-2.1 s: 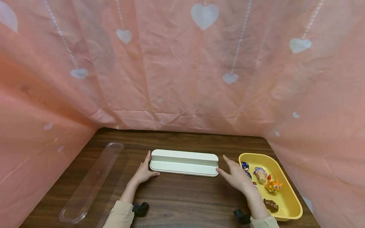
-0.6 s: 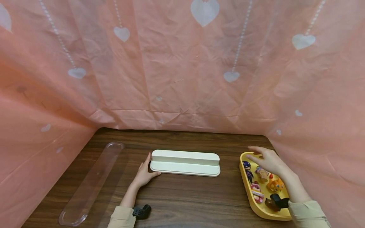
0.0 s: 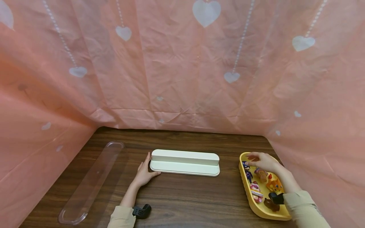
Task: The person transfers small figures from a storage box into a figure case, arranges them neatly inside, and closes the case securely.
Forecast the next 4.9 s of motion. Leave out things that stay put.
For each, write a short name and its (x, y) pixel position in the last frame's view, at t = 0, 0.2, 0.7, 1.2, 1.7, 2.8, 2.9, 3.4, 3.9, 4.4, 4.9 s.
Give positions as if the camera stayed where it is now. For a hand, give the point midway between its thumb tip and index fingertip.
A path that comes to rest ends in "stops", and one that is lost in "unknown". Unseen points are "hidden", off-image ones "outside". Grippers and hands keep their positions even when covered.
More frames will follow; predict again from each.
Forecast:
dark blue Captain America figure: (247, 170) (247, 170) (247, 170) (247, 169) (248, 169) (247, 153) (246, 152) (236, 146) (226, 144) (211, 147) (201, 147)
right hand: (249, 160) (249, 162) (248, 166) (247, 166) (248, 166) (248, 147) (246, 146) (237, 142) (226, 140) (211, 144) (201, 144)

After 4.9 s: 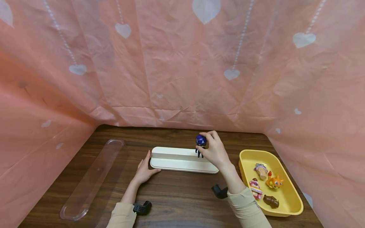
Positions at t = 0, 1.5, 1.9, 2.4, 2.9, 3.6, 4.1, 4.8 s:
dark blue Captain America figure: (201, 144) (169, 151) (166, 151) (162, 151) (159, 151) stops
right hand: (201, 141) (170, 149) (166, 150) (163, 149) (160, 148) stops

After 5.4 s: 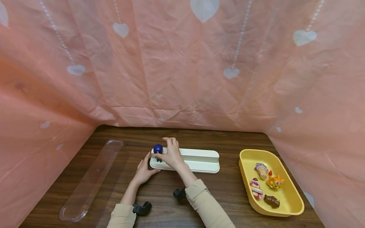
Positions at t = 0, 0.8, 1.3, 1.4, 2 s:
right hand: (162, 146) (172, 141) (185, 137) (188, 136) (208, 127)

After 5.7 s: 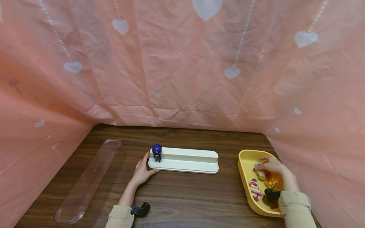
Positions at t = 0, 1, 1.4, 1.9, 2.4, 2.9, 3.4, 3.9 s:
blue and pink ice cream cone figure: (260, 170) (261, 166) (261, 160) (260, 153) (256, 148) (250, 145) (243, 143) (232, 144)
right hand: (261, 164) (259, 163) (261, 156) (260, 149) (257, 144) (250, 141) (243, 139) (232, 140)

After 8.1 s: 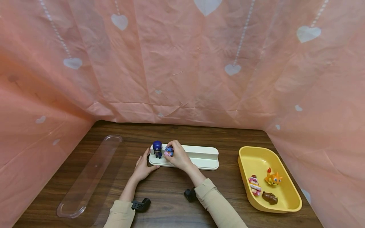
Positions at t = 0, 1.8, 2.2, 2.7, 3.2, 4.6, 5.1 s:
right hand: (169, 152) (167, 153) (168, 152) (169, 149) (171, 148) (205, 139) (220, 140)

